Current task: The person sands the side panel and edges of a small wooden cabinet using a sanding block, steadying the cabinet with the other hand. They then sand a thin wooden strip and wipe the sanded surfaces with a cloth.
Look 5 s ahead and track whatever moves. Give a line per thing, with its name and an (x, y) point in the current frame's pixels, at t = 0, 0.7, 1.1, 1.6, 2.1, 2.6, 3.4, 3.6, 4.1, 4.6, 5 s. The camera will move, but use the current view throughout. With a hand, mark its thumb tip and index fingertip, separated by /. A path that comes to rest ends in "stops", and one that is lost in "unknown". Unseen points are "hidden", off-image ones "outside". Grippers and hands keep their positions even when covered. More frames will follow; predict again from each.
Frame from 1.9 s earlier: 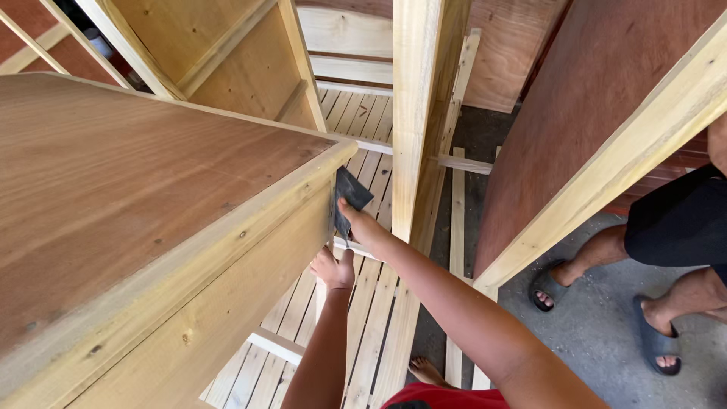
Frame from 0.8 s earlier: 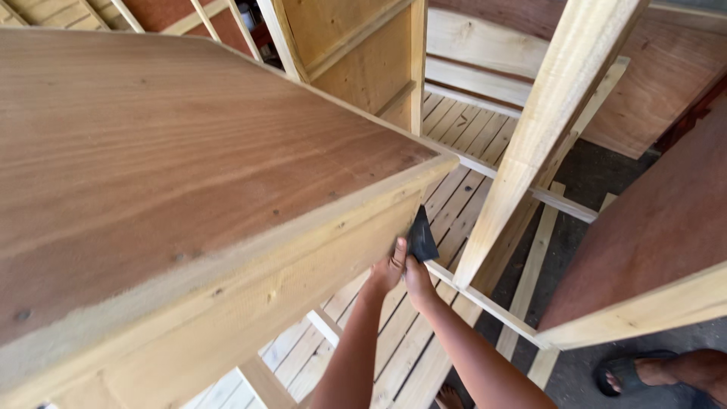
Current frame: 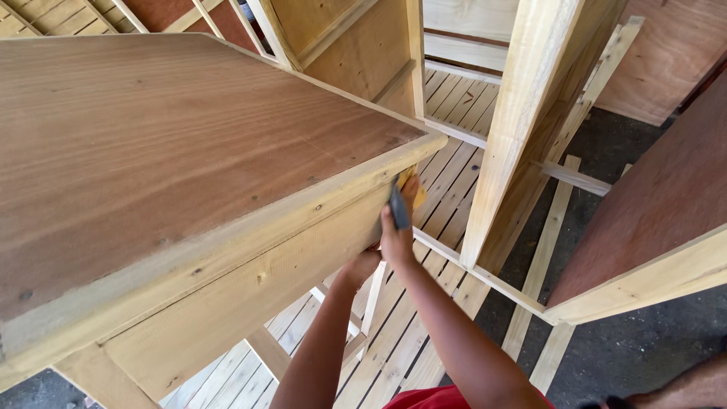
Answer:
dark sandpaper sheet with tan backing: (401, 202) (418, 220) (418, 270) (377, 313) (388, 303) (411, 285) (436, 276) (439, 235) (405, 237) stops
left hand: (391, 253)/(389, 228) (430, 254)/(409, 229) (414, 267)/(411, 261) (386, 299)/(379, 283) (409, 278)/(405, 266) (423, 271)/(418, 257) (418, 257)/(413, 259) (393, 242)/(389, 235) (386, 264)/(397, 228) stops
right hand: (383, 206)/(412, 179) (406, 226)/(418, 214) (477, 192)/(474, 228) (240, 243)/(258, 251) (289, 217)/(314, 234) (302, 249)/(313, 265) (453, 256)/(450, 257) (440, 217)/(435, 227) (397, 247)/(408, 207) (399, 245)/(397, 203) (390, 231)/(403, 204)

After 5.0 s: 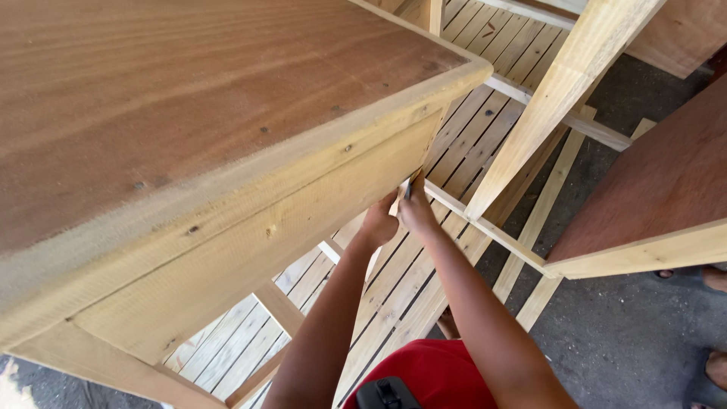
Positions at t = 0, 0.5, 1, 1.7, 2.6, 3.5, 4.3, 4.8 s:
dark sandpaper sheet with tan backing: (410, 187) (415, 179) (416, 180) (417, 197) (422, 185) (417, 200) (412, 202) (420, 179)
left hand: (391, 212)/(401, 180) (391, 222)/(396, 184) (384, 224)/(399, 187) (406, 189)/(396, 165) (416, 178)/(403, 167) (404, 184)/(404, 181) (407, 173)/(401, 163) (394, 202)/(406, 167)
right hand: (398, 181)/(414, 152) (414, 188)/(426, 156) (406, 178)/(421, 160) (418, 172)/(406, 188) (421, 178)/(414, 180) (417, 185)/(405, 185) (415, 196)/(404, 189) (423, 159)/(418, 152)

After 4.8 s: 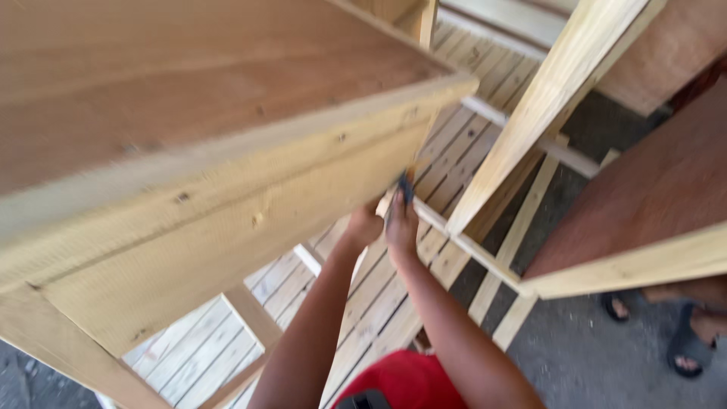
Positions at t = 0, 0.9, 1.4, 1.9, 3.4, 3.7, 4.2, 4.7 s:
dark sandpaper sheet with tan backing: (404, 190) (407, 165) (421, 138) (412, 154) (397, 204) (396, 193) (397, 186) (384, 223)
left hand: (378, 212)/(391, 178) (374, 219)/(387, 178) (371, 218)/(383, 180) (376, 217)/(381, 186) (377, 218)/(381, 187) (381, 212)/(384, 184) (377, 197)/(382, 184) (377, 204)/(381, 192)
right hand: (408, 170)/(404, 163) (402, 164)/(395, 164) (408, 153)/(409, 138) (416, 147)/(429, 125) (402, 187)/(390, 185) (392, 188)/(389, 181) (390, 189)/(385, 185) (391, 196)/(377, 200)

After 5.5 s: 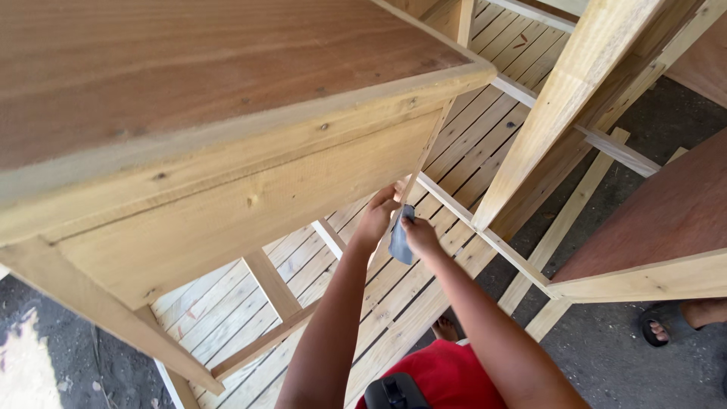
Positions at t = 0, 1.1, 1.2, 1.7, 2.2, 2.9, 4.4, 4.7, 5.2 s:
dark sandpaper sheet with tan backing: (402, 236) (415, 201) (408, 197) (394, 196) (396, 198) (390, 200) (392, 201) (388, 208) (379, 216)
left hand: (397, 204)/(398, 182) (432, 202)/(413, 173) (431, 215)/(410, 174) (422, 194)/(412, 167) (400, 206)/(395, 188) (412, 204)/(399, 181) (403, 211)/(396, 184) (403, 231)/(399, 195) (398, 235)/(390, 207)
right hand: (397, 215)/(401, 231) (428, 177)/(426, 164) (439, 179)/(438, 167) (444, 148)/(434, 145) (424, 150)/(425, 151) (423, 145)/(420, 143) (429, 145)/(424, 160) (423, 149)/(421, 163) (425, 149)/(420, 149)

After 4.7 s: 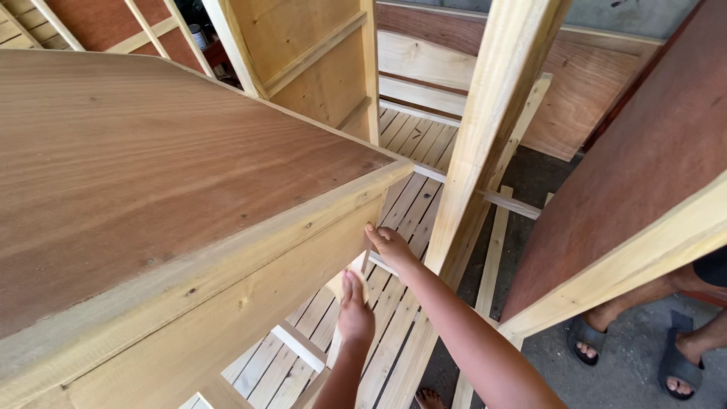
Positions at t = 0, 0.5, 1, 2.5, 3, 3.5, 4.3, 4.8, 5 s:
dark sandpaper sheet with tan backing: (344, 285) (336, 295) (339, 295) (347, 271) (345, 274) (343, 287) (328, 308) (332, 337) (342, 277)
left hand: (363, 304)/(352, 271) (358, 309)/(345, 284) (363, 312)/(348, 280) (368, 265)/(362, 249) (367, 266)/(358, 251) (346, 278)/(340, 265) (344, 302)/(337, 295) (340, 324)/(320, 319) (365, 269)/(351, 256)
right hand: (367, 225)/(366, 237) (368, 225)/(363, 225) (372, 225)/(365, 215) (382, 236)/(378, 234) (368, 213)/(367, 208) (376, 222)/(376, 221) (371, 236)/(365, 217) (365, 248)/(352, 244) (372, 258)/(351, 237)

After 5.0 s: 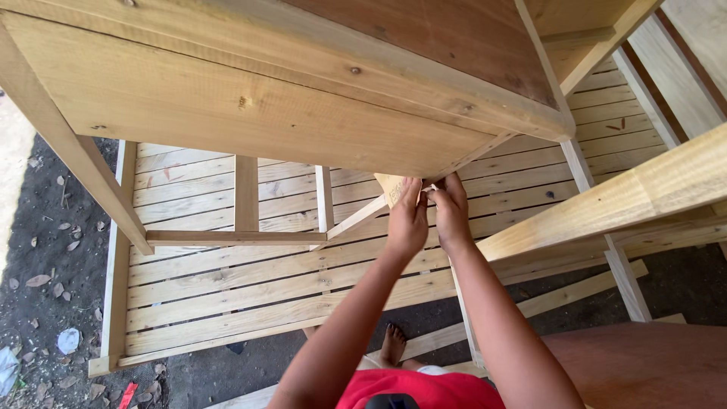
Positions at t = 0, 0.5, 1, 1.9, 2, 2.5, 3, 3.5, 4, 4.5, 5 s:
dark sandpaper sheet with tan backing: (393, 189) (402, 187) (393, 205) (405, 240) (410, 240) (461, 219) (390, 211) (406, 204) (441, 189) (451, 188) (460, 187)
left hand: (417, 201)/(416, 179) (407, 194)/(409, 180) (417, 223)/(415, 192) (386, 220)/(383, 212) (386, 209)/(376, 198) (422, 178)/(421, 193) (422, 165)/(446, 170) (434, 170)/(451, 171) (441, 175)/(457, 180) stops
right hand: (429, 197)/(431, 163) (426, 199)/(434, 162) (427, 210)/(435, 168) (434, 256)/(425, 237) (440, 252)/(436, 241) (457, 227)/(479, 215) (377, 203)/(427, 204) (394, 198)/(453, 192) (419, 187)/(488, 179) (429, 182)/(492, 178) (435, 183)/(501, 178)

